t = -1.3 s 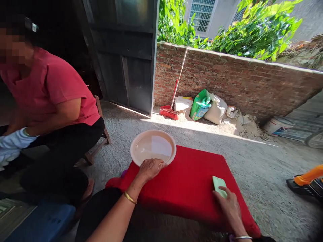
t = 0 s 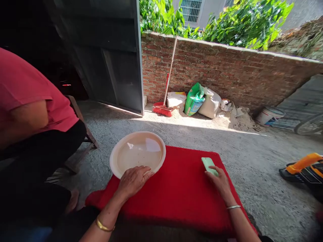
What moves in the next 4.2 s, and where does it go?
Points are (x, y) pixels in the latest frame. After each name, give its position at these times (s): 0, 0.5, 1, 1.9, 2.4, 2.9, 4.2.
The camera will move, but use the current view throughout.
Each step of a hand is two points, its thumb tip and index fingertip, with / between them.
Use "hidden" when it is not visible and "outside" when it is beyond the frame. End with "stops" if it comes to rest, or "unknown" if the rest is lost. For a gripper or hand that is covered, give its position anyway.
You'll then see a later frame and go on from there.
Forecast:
light green scrub brush: (210, 167) (209, 155) (170, 154) (213, 182) (193, 223) (236, 202) (231, 178)
right hand: (207, 171)/(209, 168) (203, 158)/(207, 158) (165, 158)/(168, 155) (208, 187)/(211, 185) (194, 241)/(193, 228) (226, 204)/(230, 204) (223, 177)/(228, 180)

